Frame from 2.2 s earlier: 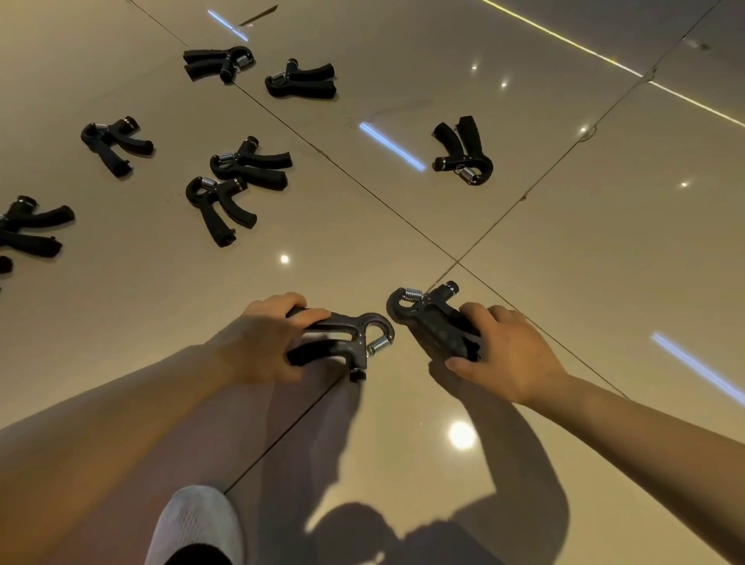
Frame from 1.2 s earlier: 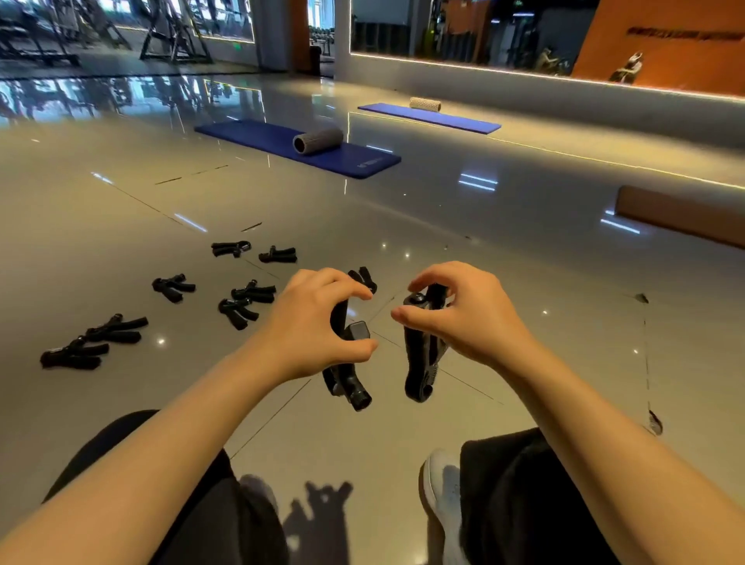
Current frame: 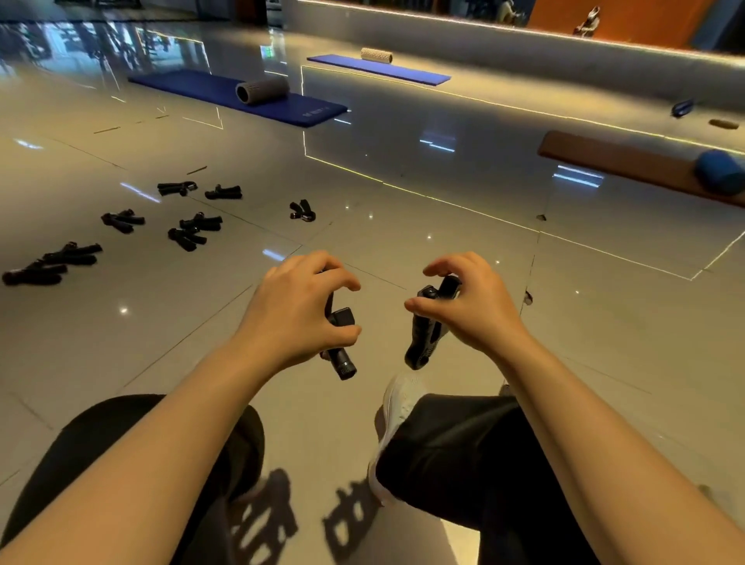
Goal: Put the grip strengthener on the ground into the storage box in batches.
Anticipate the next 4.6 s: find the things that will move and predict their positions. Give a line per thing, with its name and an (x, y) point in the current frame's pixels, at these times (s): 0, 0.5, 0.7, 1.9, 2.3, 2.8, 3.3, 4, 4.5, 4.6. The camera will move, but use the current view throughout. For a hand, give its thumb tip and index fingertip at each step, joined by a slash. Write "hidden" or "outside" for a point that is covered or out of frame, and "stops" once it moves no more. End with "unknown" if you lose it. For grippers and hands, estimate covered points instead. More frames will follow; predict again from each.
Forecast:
black grip strengthener: (338, 335) (544, 464) (622, 505) (614, 459) (569, 445) (560, 438) (553, 437) (583, 423) (613, 405) (621, 399)
black grip strengthener: (428, 326) (589, 416) (663, 471) (636, 491) (603, 499) (583, 497) (573, 493) (586, 486) stops
left hand: (363, 328)/(358, 287) (570, 446)/(544, 403) (672, 504)/(639, 455) (626, 495)/(612, 459) (584, 477)/(571, 443) (573, 470)/(565, 434) (565, 469)/(558, 433) (598, 444)/(579, 415) (615, 388)/(577, 380) (612, 395)/(586, 393)
right hand: (403, 298)/(420, 270) (595, 382)/(611, 369) (661, 439)/(682, 424) (645, 459)/(650, 458) (601, 455)/(619, 472) (607, 450)/(603, 444) (604, 514)/(558, 484) (583, 484)/(566, 440) (617, 417)/(615, 391) (624, 396)/(633, 373)

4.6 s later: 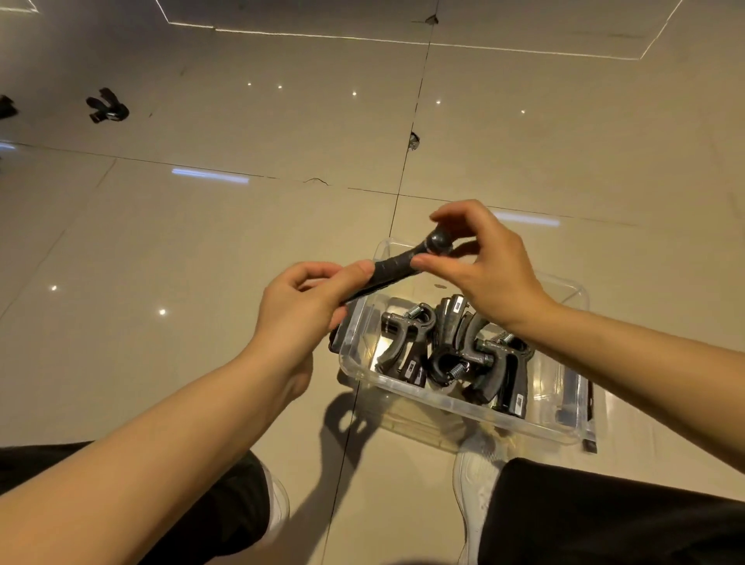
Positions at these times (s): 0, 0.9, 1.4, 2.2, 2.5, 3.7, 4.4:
black grip strengthener: (393, 268) (406, 346) (407, 342) (407, 333) (407, 333) hidden hidden
left hand: (375, 268)/(355, 272) (360, 404)/(365, 339) (359, 398)/(381, 338) (344, 391)/(379, 350) (327, 356)/(361, 323) outside outside
right hand: (414, 257)/(427, 220) (385, 320)/(392, 303) (392, 308)/(394, 297) (464, 352)/(447, 298) (451, 334)/(446, 296) outside outside

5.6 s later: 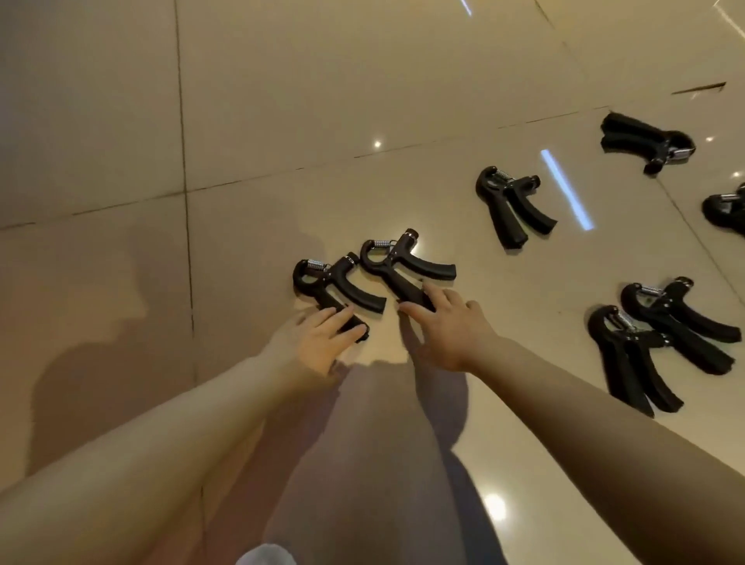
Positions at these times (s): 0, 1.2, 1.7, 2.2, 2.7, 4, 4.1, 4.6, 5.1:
black grip strengthener: (335, 291) (341, 374) (376, 375) hidden hidden hidden hidden hidden hidden
black grip strengthener: (403, 268) (435, 360) (508, 403) hidden hidden hidden hidden hidden hidden
left hand: (351, 357)/(366, 316) (386, 427)/(397, 412) (390, 443)/(419, 387) unknown
right hand: (406, 341)/(397, 300) (447, 424)/(451, 347) (513, 450)/(513, 385) unknown

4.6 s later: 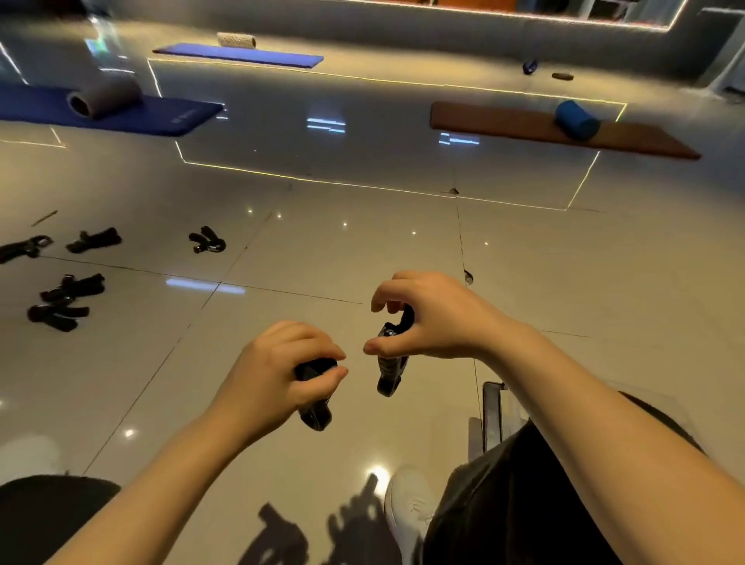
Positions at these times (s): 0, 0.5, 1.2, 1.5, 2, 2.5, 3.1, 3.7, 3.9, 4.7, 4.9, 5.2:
black grip strengthener: (314, 390) (380, 401) (573, 485) (697, 477) (678, 447) (592, 435) (560, 449) (558, 455) (556, 455) (598, 439) (593, 445) (588, 452)
black grip strengthener: (393, 352) (503, 381) (736, 492) outside outside (677, 439) (638, 476) (639, 483) (639, 483) (680, 476) stops
left hand: (345, 370)/(343, 361) (428, 366)/(406, 348) (691, 454)/(608, 406) outside/(721, 425) outside/(713, 429) (645, 458)/(621, 445) (601, 470)/(583, 456) (599, 470)/(578, 454) (596, 472)/(579, 457) (624, 436)/(612, 403) (623, 440)/(611, 408) (622, 449)/(603, 403)
right hand: (358, 343)/(366, 305) (446, 349)/(447, 310) (645, 434)/(638, 399) outside outside (678, 463)/(654, 426) (617, 483)/(595, 463) (636, 506)/(612, 484) (635, 504)/(609, 480) (620, 466)/(591, 410) (614, 474)/(588, 412) (607, 474)/(579, 406)

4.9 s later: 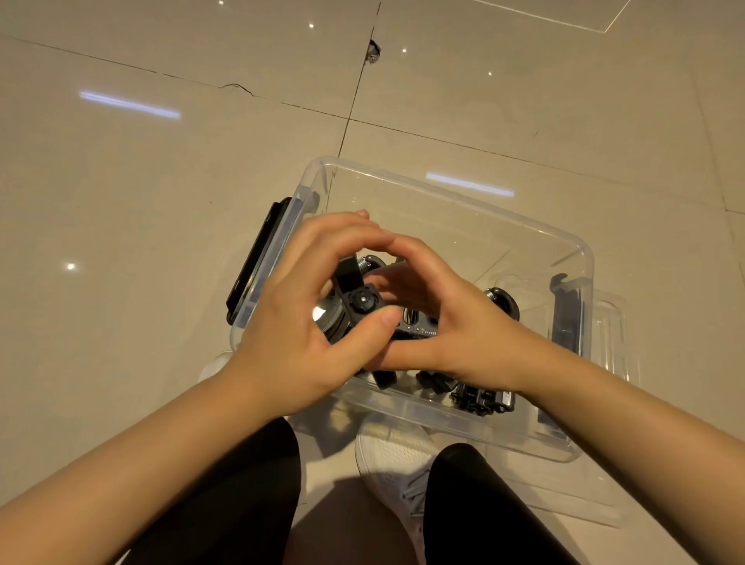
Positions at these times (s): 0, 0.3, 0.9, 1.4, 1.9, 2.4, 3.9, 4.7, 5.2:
black grip strengthener: (363, 305) (355, 316) (411, 300) (409, 310) (411, 310) (420, 311) stops
black grip strengthener: (468, 379) (468, 379) (468, 379) (468, 379) (468, 379) (478, 355) (481, 346) (479, 348) (623, 473)
left hand: (388, 299)/(390, 233) (389, 316)/(382, 222) (349, 310)/(337, 256) (350, 316)/(342, 267) (342, 315)/(339, 267) (349, 325)/(344, 278) (401, 359)/(448, 277) (430, 363)/(444, 280) (441, 62)/(481, 14)
right hand: (370, 358)/(363, 243) (367, 355)/(355, 230) (387, 252)/(417, 239) (417, 281)/(430, 244) (426, 345)/(433, 257) (461, 388)/(462, 297) (478, 336)/(455, 298) (476, 327)/(450, 286) (664, 321)/(602, 261)

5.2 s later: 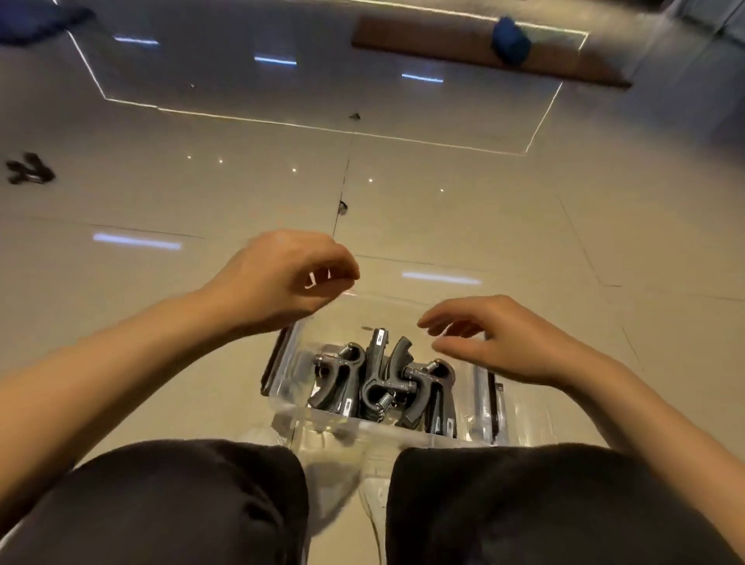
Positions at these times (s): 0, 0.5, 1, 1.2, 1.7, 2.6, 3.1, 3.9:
left hand: (348, 284)/(358, 270) outside unknown
right hand: (430, 341)/(411, 325) (184, 428)/(121, 390) outside outside outside outside outside outside

